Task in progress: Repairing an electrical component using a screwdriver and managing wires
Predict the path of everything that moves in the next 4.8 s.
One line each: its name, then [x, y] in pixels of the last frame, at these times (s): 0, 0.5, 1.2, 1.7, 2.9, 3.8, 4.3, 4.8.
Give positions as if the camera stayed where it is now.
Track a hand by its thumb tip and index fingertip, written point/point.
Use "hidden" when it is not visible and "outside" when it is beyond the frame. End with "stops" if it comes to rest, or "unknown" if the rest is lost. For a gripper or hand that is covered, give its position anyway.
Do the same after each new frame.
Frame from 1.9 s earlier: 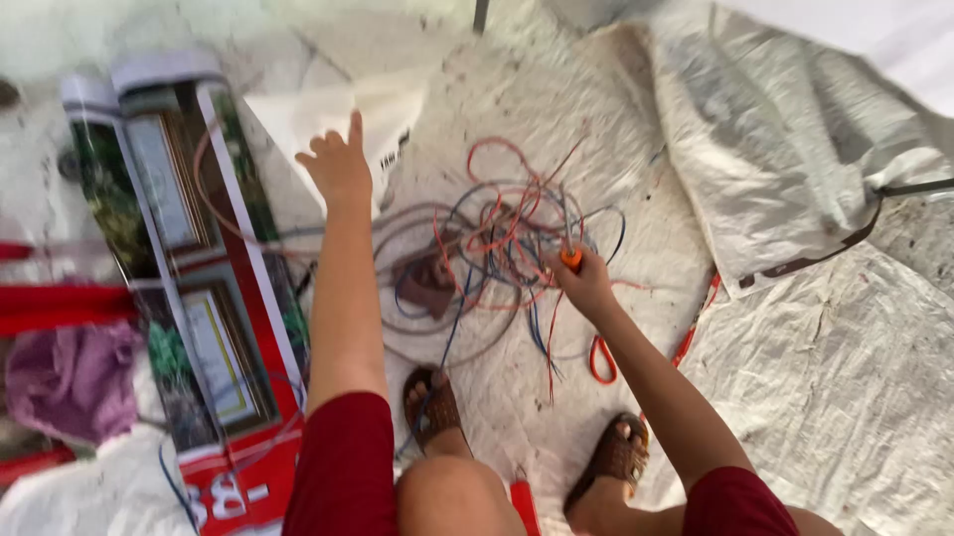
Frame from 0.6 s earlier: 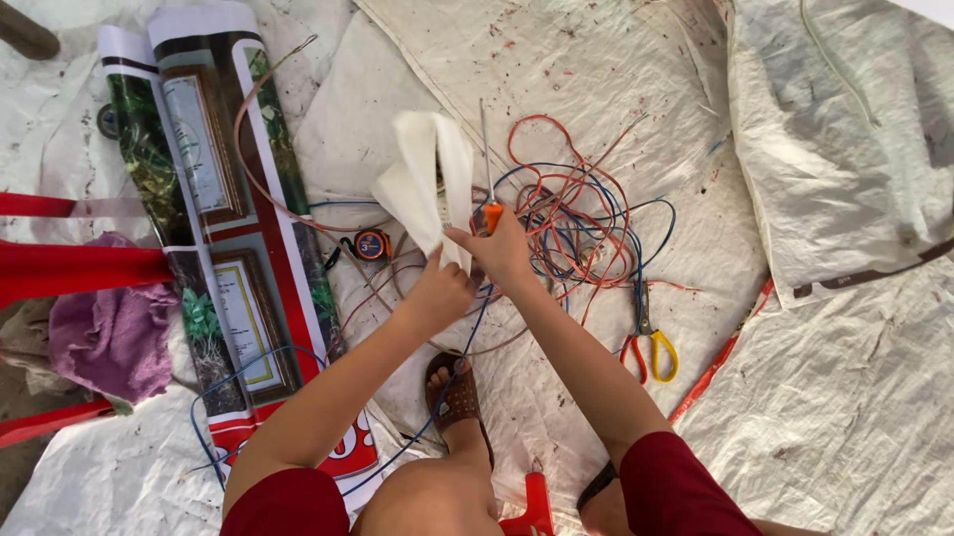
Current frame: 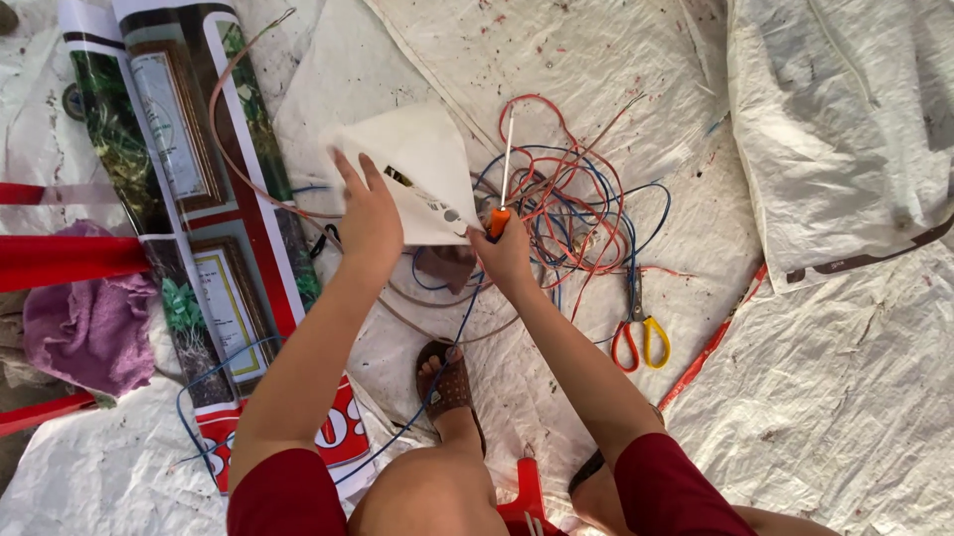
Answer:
screwdriver with orange and blue handle: [501, 211] [518, 197] [509, 208] [544, 212] [590, 269] outside outside outside
small white oval electrical switch: hidden hidden hidden hidden [507, 258] outside outside outside
left hand: [376, 217]/[363, 154] [336, 188]/[341, 162] [425, 184]/[431, 181] [446, 139]/[428, 115] [481, 259]/[508, 243] outside outside outside
right hand: [474, 234]/[489, 227] [490, 212]/[503, 210] [476, 221]/[501, 216] [505, 226]/[528, 219] [563, 279]/[570, 287] outside outside outside

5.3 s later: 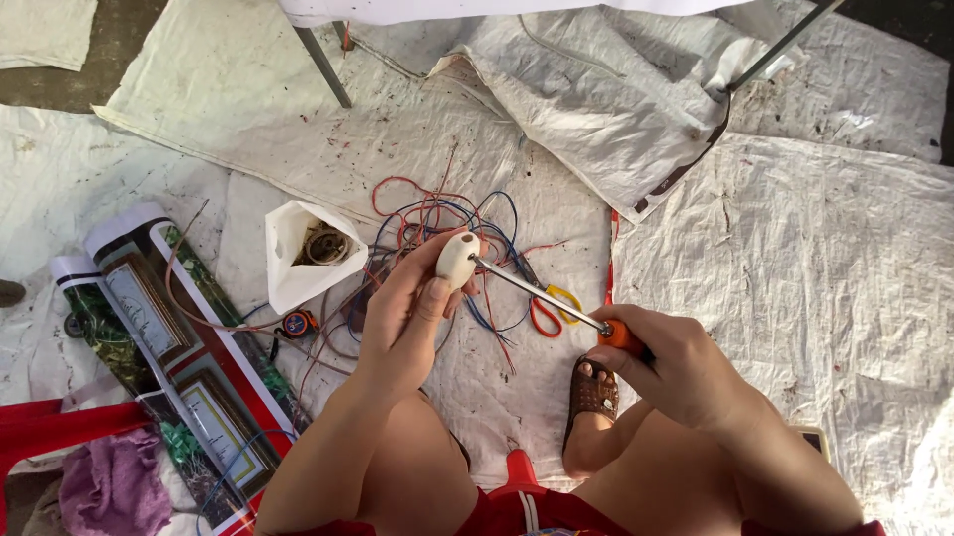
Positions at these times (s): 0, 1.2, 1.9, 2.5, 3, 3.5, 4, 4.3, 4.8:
screwdriver with orange and blue handle: [604, 328] [601, 351] [588, 369] [589, 348] [593, 352] [603, 322] [601, 337] [598, 342] [588, 389]
small white oval electrical switch: [458, 259] [463, 281] [462, 298] [464, 267] [468, 252] [462, 259] [468, 258] [468, 258] [457, 279]
left hand: [437, 281]/[459, 232] [445, 288]/[469, 253] [442, 302]/[469, 270] [451, 280]/[468, 245] [454, 272]/[469, 226] [458, 282]/[463, 240] [465, 274]/[467, 240] [464, 276]/[469, 239] [455, 293]/[468, 257]
right hand: [598, 354]/[596, 319] [592, 377]/[601, 351] [604, 385]/[566, 391] [609, 331]/[582, 345] [618, 384]/[574, 356] [592, 346]/[597, 301] [602, 357]/[584, 326] [605, 350]/[584, 364] [610, 362]/[568, 421]

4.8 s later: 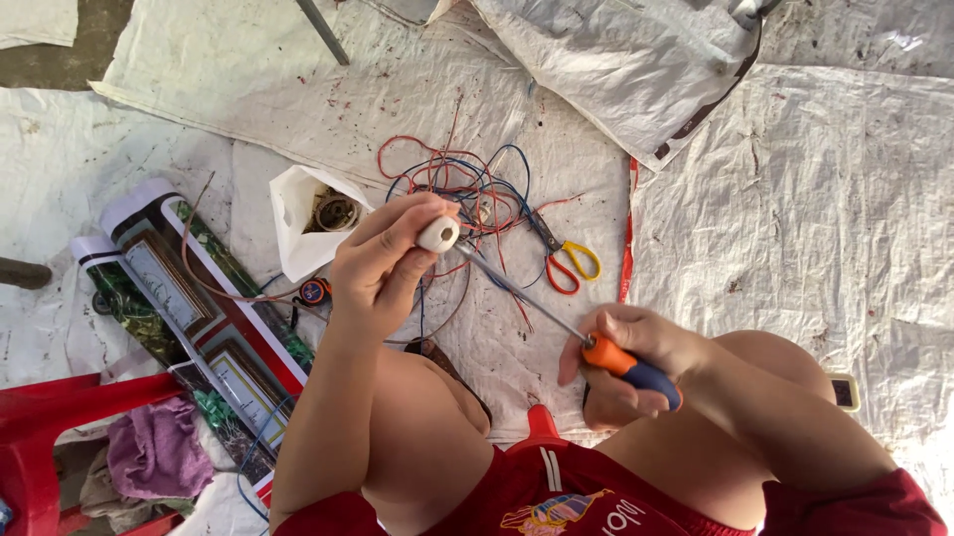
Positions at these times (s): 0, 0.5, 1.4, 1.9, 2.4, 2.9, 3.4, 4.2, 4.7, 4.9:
screwdriver with orange and blue handle: [589, 342] [591, 347] [588, 321] [599, 312] [608, 311] [630, 260] [605, 276] [583, 298] [587, 277] [589, 289]
small white oval electrical switch: [438, 234] [436, 234] [432, 231] [442, 232] [452, 229] [457, 217] [460, 202] [447, 205] stops
left hand: [437, 249]/[448, 210] [424, 249]/[444, 209] [412, 245]/[434, 190] [433, 249]/[442, 196] [446, 247]/[449, 199] [457, 238]/[456, 192] [455, 217]/[463, 177] [437, 219]/[454, 182] stops
right hand: [611, 313]/[570, 375] [602, 313]/[570, 389] [595, 353]/[578, 301] [598, 339]/[589, 282] [591, 345]/[596, 271] [625, 282]/[643, 251] [609, 290]/[603, 294] [613, 276]/[562, 309] [594, 287]/[582, 271] [609, 279]/[581, 304]

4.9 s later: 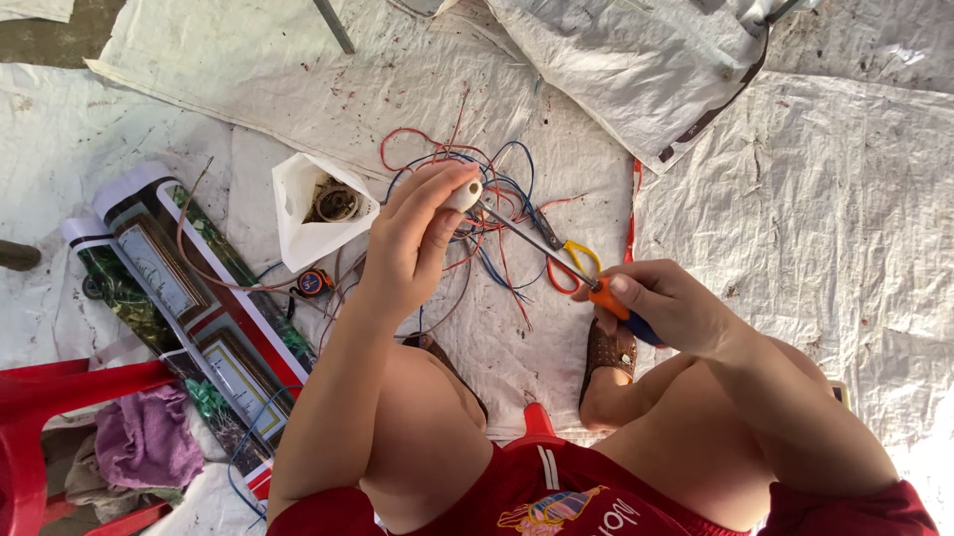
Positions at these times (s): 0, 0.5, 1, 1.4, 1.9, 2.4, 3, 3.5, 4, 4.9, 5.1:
screwdriver with orange and blue handle: [596, 286] [600, 297] [604, 267] [606, 295] [596, 300] [619, 248] [621, 261] [661, 265] [618, 220] [614, 225] [597, 219]
small white oval electrical switch: [464, 194] [468, 191] [484, 194] [480, 193] [466, 189] [483, 208] [469, 210] [544, 252] [542, 223] [538, 220] [534, 217]
left hand: [454, 204]/[475, 167] [450, 205]/[476, 167] [470, 208]/[494, 165] [469, 207]/[493, 163] [454, 204]/[469, 162] [469, 215]/[494, 171] [453, 219]/[476, 179] [555, 282]/[550, 222] [548, 244]/[538, 209] [537, 234]/[531, 205] [534, 229]/[527, 206]
right hand: [617, 277]/[587, 300] [638, 276]/[586, 306] [612, 268]/[598, 282] [628, 276]/[598, 326] [609, 272]/[575, 332] [615, 272]/[593, 254] [606, 277]/[610, 233] [568, 305]/[630, 272] [542, 259]/[597, 244] [540, 250]/[594, 245] [538, 245]/[585, 241]

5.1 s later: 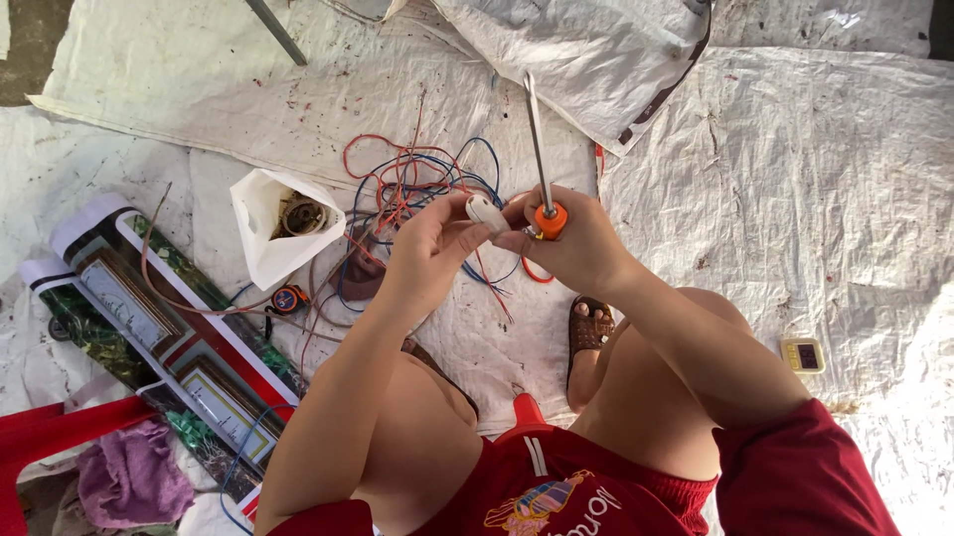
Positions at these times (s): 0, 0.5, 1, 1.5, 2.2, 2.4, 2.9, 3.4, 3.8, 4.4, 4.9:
screwdriver with orange and blue handle: [549, 211] [554, 202] [548, 213] [559, 207] [539, 288] [541, 286] [547, 276] [544, 267] [545, 292] [528, 295] [515, 233]
small white oval electrical switch: [487, 216] [476, 216] [486, 226] [479, 228] [365, 221] [368, 219] [388, 217] [401, 206] [389, 213] [379, 208] [376, 152]
left hand: [489, 228]/[482, 206] [462, 200]/[480, 209] [481, 218]/[495, 226] [469, 223]/[489, 218] [355, 238]/[364, 166] [356, 239]/[362, 167] [383, 233]/[383, 173] [402, 227]/[402, 195] [380, 229]/[400, 199] [374, 226]/[383, 182] [370, 169]/[377, 143]
right hand: [494, 244]/[539, 235] [487, 242]/[540, 222] [490, 256]/[540, 236] [487, 240]/[538, 225] [547, 308]/[526, 270] [550, 306]/[525, 263] [553, 290]/[537, 257] [560, 295]/[540, 253] [560, 300]/[527, 288] [537, 328]/[528, 293] [519, 251]/[519, 212]

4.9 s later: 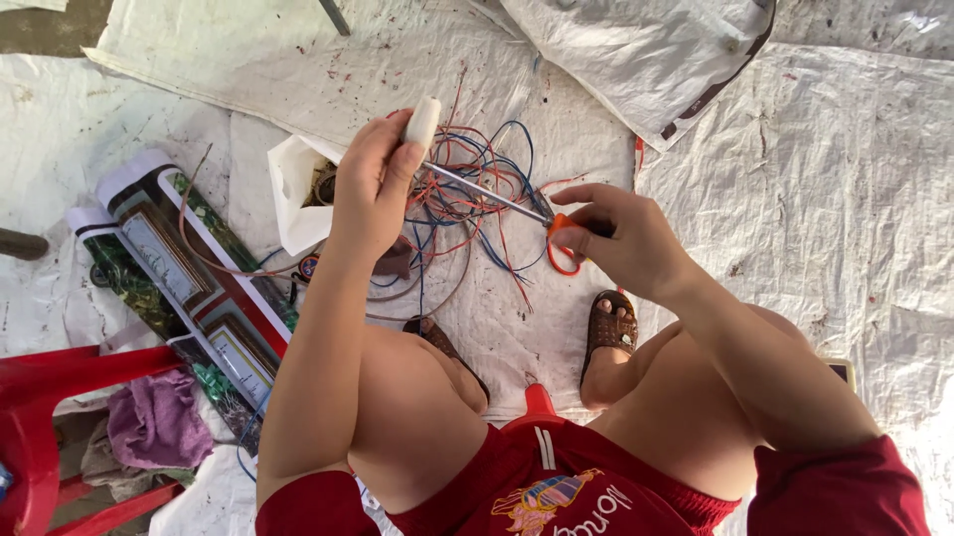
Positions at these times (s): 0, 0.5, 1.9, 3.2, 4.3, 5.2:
screwdriver with orange and blue handle: [552, 222] [553, 227] [561, 243] [525, 256] [508, 267] [530, 225]
small white oval electrical switch: [422, 127] [442, 124] [456, 135] [422, 162] [403, 167] [408, 135]
left hand: [415, 144]/[423, 118] [434, 142]/[439, 119] [434, 142]/[462, 124] [421, 142]/[425, 171] [403, 139]/[401, 166] [378, 91]/[421, 133]
right hand: [554, 241]/[558, 201] [568, 231]/[551, 213] [573, 246]/[556, 246] [529, 261]/[519, 247] [524, 261]/[498, 257] [523, 236]/[527, 197]

